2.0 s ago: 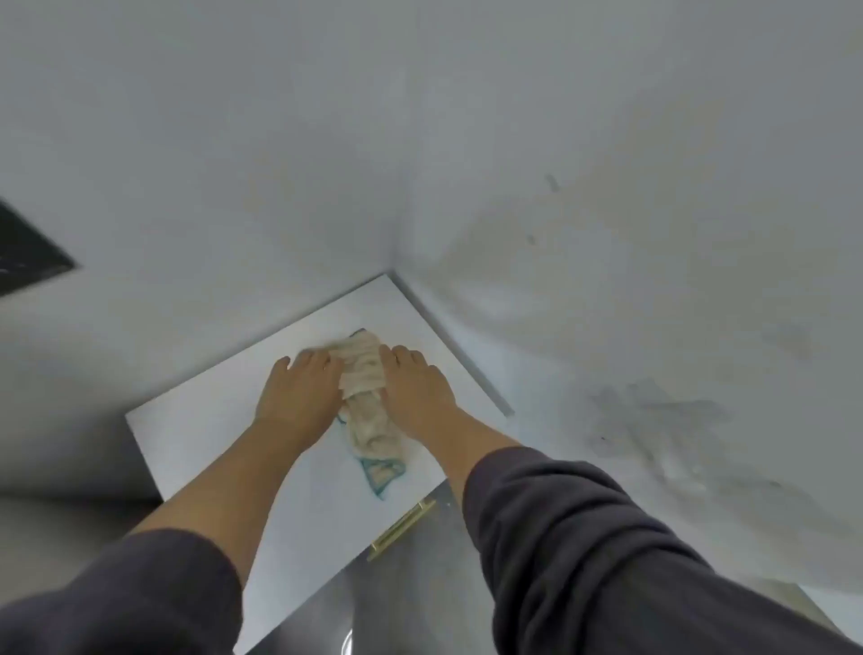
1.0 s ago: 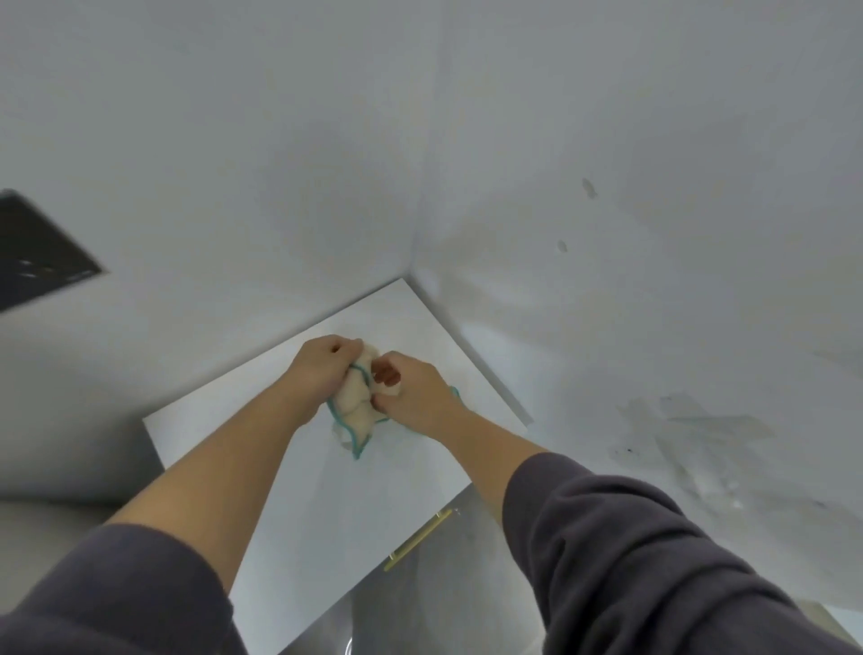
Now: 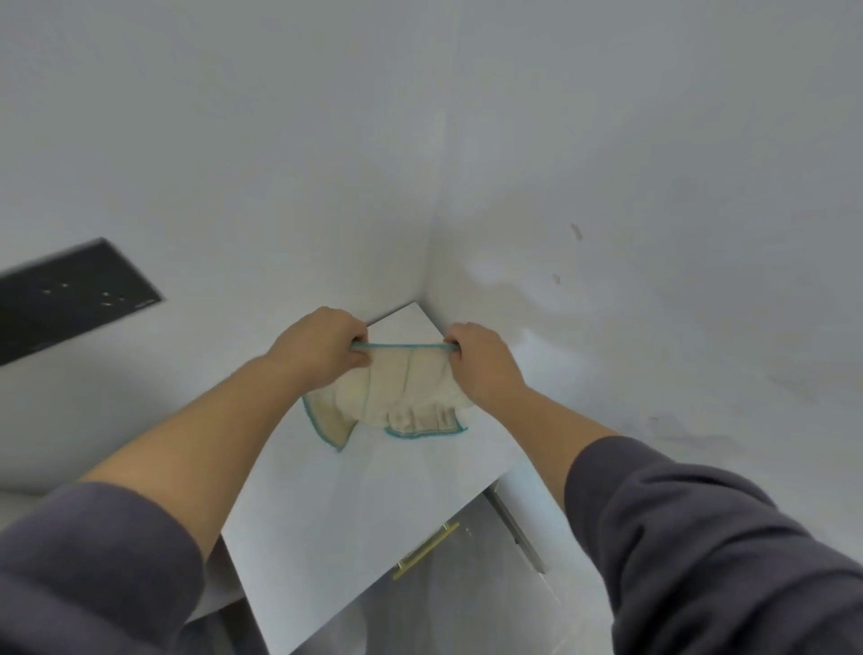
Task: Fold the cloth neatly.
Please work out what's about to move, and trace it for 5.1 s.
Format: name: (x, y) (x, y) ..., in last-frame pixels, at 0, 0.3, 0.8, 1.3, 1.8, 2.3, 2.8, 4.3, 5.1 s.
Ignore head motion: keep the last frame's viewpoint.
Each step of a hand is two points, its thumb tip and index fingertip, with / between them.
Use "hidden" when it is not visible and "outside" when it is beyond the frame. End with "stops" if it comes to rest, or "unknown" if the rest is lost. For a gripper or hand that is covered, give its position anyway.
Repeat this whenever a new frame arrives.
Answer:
beige cloth with teal trim: (388, 389) (406, 349) (385, 427) (390, 438) (382, 449) (369, 458) (376, 435) (408, 346) (405, 442)
left hand: (370, 354)/(360, 354) (339, 319)/(327, 328) (301, 329)/(315, 333) (297, 482)/(311, 466) (319, 438)/(314, 436) (320, 435)/(298, 430) (319, 448)/(308, 447) (365, 300)/(358, 295) (359, 442)/(353, 440)
right hand: (461, 347)/(446, 345) (496, 304)/(487, 308) (491, 336)/(481, 339) (462, 448)/(458, 446) (439, 442)/(451, 446) (339, 405)/(331, 394) (344, 368)/(344, 368) (476, 263)/(457, 266) (454, 406)/(445, 414)

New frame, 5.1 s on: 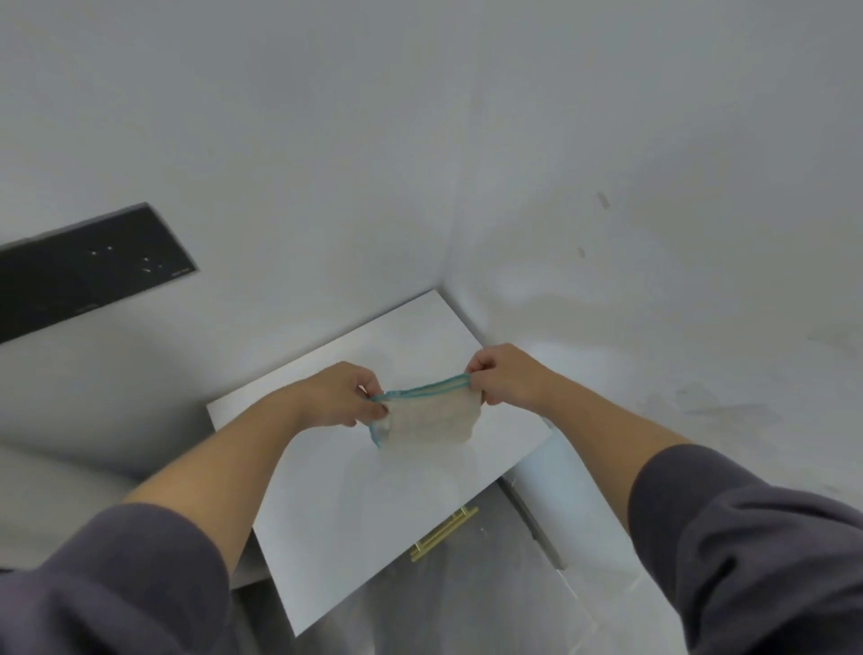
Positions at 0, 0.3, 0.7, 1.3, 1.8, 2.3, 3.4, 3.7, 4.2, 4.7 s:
beige cloth with teal trim: (427, 415) (426, 369) (435, 302) (427, 416) (424, 410) (437, 363) hidden hidden hidden hidden
left hand: (382, 414)/(377, 412) (386, 338)/(390, 335) (388, 303)/(397, 297) (387, 404)/(387, 406) (398, 377)/(387, 360) (412, 351)/(411, 345) unknown
right hand: (476, 381)/(468, 388) (481, 315)/(476, 319) (494, 288)/(486, 291) (470, 392)/(461, 395) (454, 374)/(449, 374) (467, 356)/(468, 348) unknown

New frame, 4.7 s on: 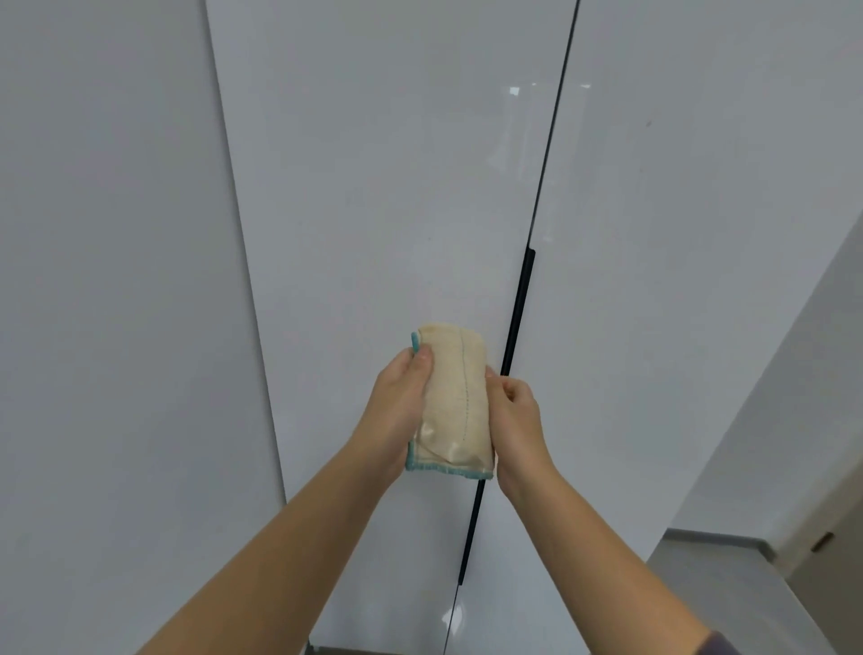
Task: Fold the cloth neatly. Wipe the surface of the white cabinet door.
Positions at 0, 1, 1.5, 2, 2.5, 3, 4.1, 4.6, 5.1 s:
beige cloth with teal trim: (452, 401) (454, 366) (442, 239) (446, 175) (491, 59) outside outside outside outside
left hand: (424, 344)/(449, 348) (430, 327)/(447, 308) (409, 228)/(411, 223) (406, 173)/(403, 182) (394, 99)/(398, 102) outside outside outside outside
right hand: (486, 363)/(472, 384) (454, 315)/(431, 329) (497, 242)/(455, 237) (471, 161)/(462, 149) (516, 14)/(499, 30) outside outside outside outside

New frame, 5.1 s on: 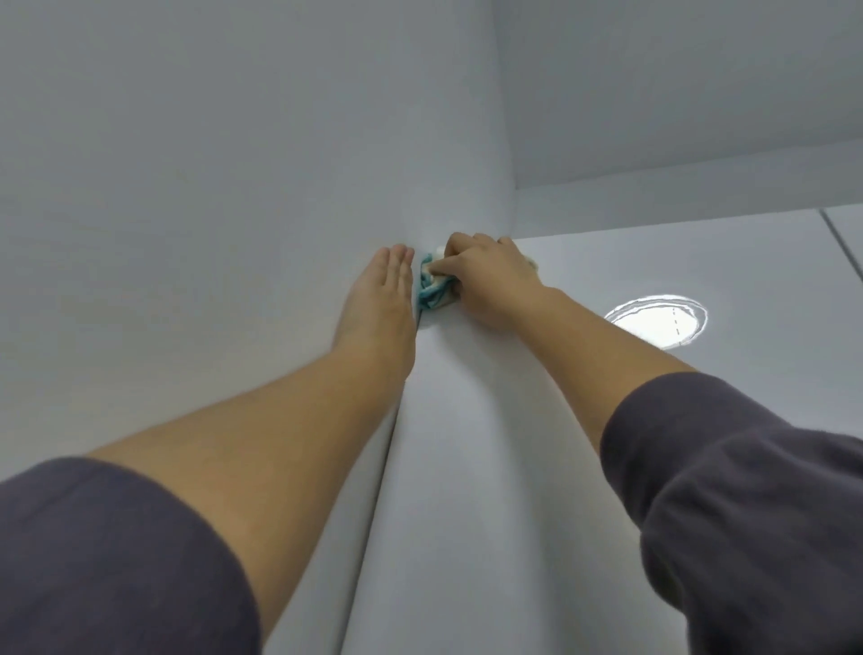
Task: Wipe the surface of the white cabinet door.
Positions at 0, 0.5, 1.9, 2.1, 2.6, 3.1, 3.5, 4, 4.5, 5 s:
beige cloth with teal trim: (442, 277) (438, 325) (665, 258) (533, 279) (431, 348) (619, 299) (782, 298) (822, 398) (605, 304) (443, 325)
left hand: (411, 313)/(420, 251) (411, 317)/(417, 254) (403, 317)/(411, 255) (406, 317)/(414, 259) (402, 311)/(406, 243) (400, 332)/(414, 277) (398, 354)/(415, 298) (399, 380)/(413, 318) (396, 371)/(407, 302) (387, 355)/(403, 289)
right hand: (456, 274)/(428, 266) (466, 322)/(448, 309) (693, 273)/(692, 259) (562, 290)/(554, 270) (455, 349)/(434, 327) (675, 312)/(646, 264) outside/(823, 276) outside/(846, 381) (646, 317)/(626, 289) (471, 328)/(452, 322)

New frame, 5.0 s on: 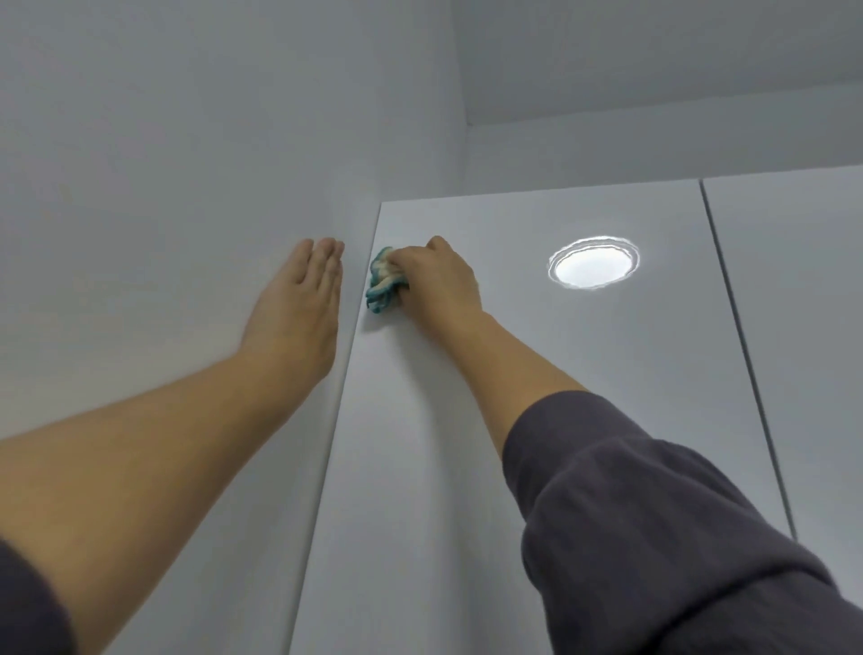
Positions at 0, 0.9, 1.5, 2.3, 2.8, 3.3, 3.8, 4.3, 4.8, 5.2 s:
beige cloth with teal trim: (387, 281) (446, 284) (506, 294) (629, 355) (655, 278) (663, 506) (536, 443) (460, 370) (390, 543) (368, 397)
left hand: (335, 311)/(348, 252) (340, 318)/(348, 256) (384, 348)/(406, 295) (382, 358)/(399, 316) (381, 361)/(400, 318) (377, 359)/(401, 321) (367, 366)/(390, 329) (363, 353)/(389, 328) (366, 353)/(386, 328) (363, 305)/(372, 328)
right hand: (412, 283)/(395, 278) (477, 290)/(461, 274) (543, 292)/(510, 272) (671, 352)/(625, 326) (702, 282)/(658, 254) (702, 478)/(653, 452) (571, 450)/(532, 422) (501, 374)/(476, 356) (430, 496)/(419, 502) (419, 394)/(400, 390)

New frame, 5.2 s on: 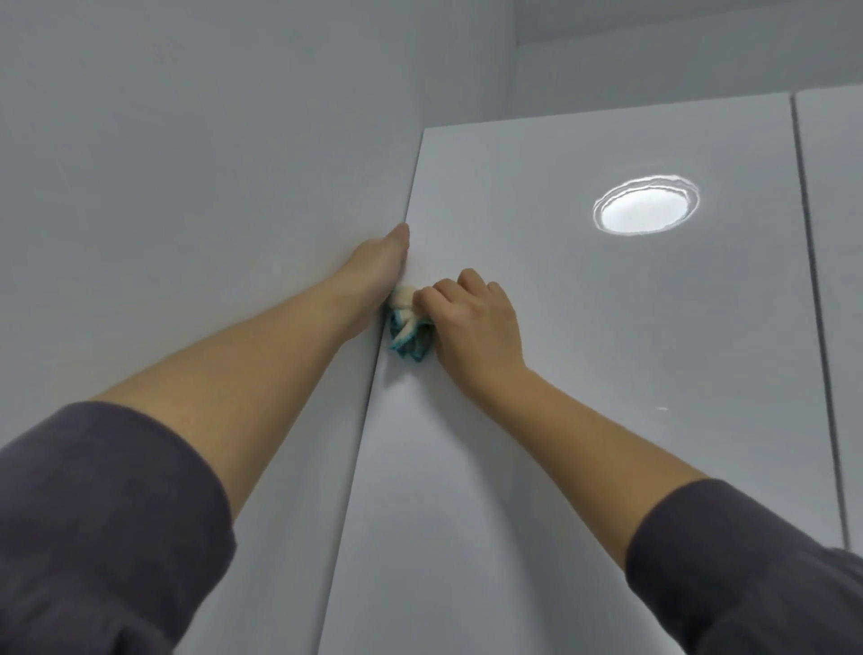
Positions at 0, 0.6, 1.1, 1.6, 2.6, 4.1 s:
beige cloth with teal trim: (410, 324) (418, 356) (456, 405) (442, 519) (507, 562) (711, 495)
left hand: (406, 234)/(414, 256) (415, 241)/(424, 260) (427, 296)/(427, 307) (415, 331)/(419, 329) (409, 365)/(414, 331) (564, 455)/(572, 418)
right hand: (459, 324)/(441, 319) (462, 352)/(451, 353) (502, 389)/(492, 394) (491, 484)/(478, 498) (546, 543)/(530, 544) (785, 490)/(733, 456)

